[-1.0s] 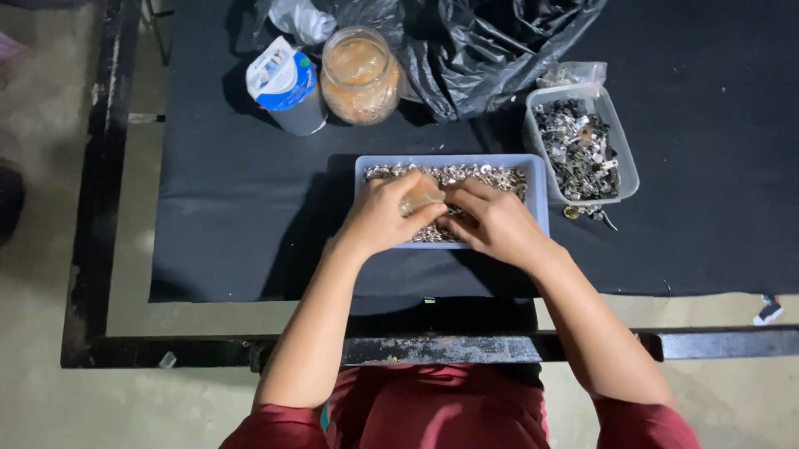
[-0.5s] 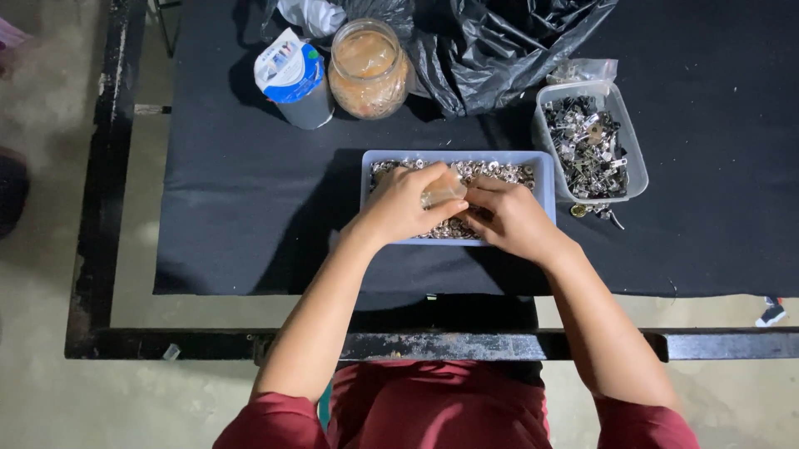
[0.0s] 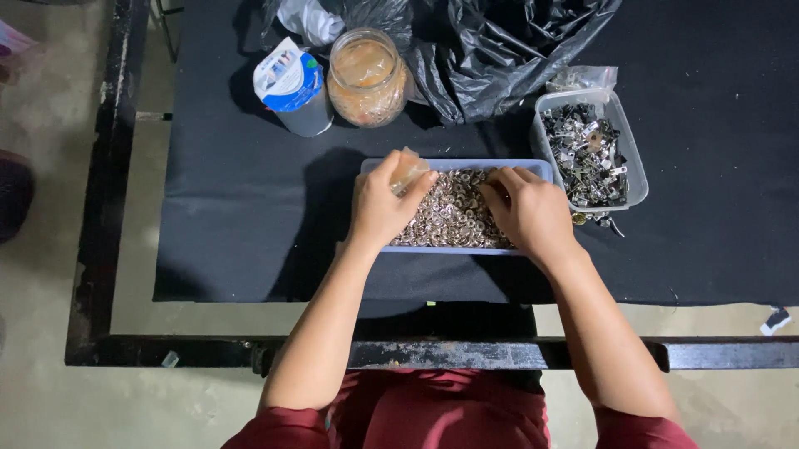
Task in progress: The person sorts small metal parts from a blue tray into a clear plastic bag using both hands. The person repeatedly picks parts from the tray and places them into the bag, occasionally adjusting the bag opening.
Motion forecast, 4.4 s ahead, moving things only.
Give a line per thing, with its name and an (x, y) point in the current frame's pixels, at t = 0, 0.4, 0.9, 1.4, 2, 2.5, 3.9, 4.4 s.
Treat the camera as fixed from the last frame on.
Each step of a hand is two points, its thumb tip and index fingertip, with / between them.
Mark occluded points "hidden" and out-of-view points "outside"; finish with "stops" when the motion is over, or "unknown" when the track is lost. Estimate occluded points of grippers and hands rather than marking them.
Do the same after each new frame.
small clear plastic bag: (407, 172) (408, 175) (432, 193) (431, 203) (431, 203) (434, 205) (432, 205) (437, 211)
left hand: (437, 176)/(416, 167) (436, 176)/(408, 162) (456, 206)/(447, 188) (459, 218)/(444, 193) (455, 217)/(447, 201) (456, 219)/(449, 202) (455, 217)/(450, 197) (460, 226)/(454, 204)
right hand: (485, 192)/(491, 182) (486, 176)/(489, 172) (488, 171)/(490, 169) (460, 226)/(458, 212) (466, 200)/(463, 188) (465, 201)/(459, 191) (467, 207)/(465, 203) (460, 216)/(470, 186)

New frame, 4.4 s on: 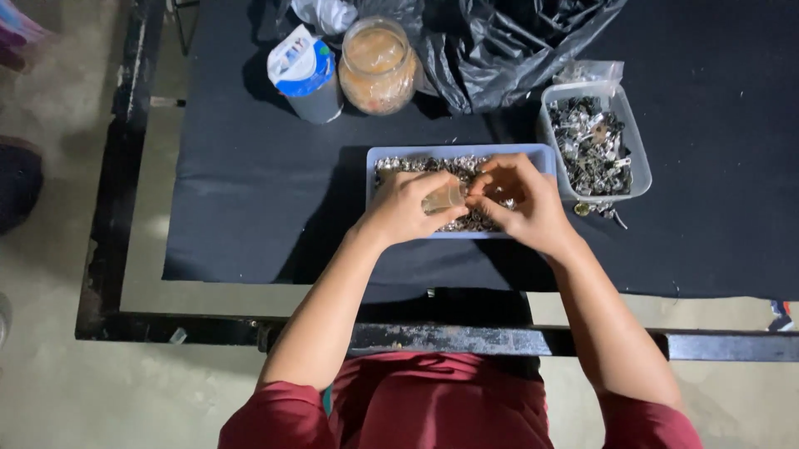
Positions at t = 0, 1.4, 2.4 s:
small clear plastic bag: (443, 196) (534, 181) (481, 196)
left hand: (466, 210)/(460, 189) (528, 208)/(526, 196) (442, 173)/(442, 174)
right hand: (466, 201)/(477, 170) (500, 191)/(522, 163) (473, 213)/(478, 187)

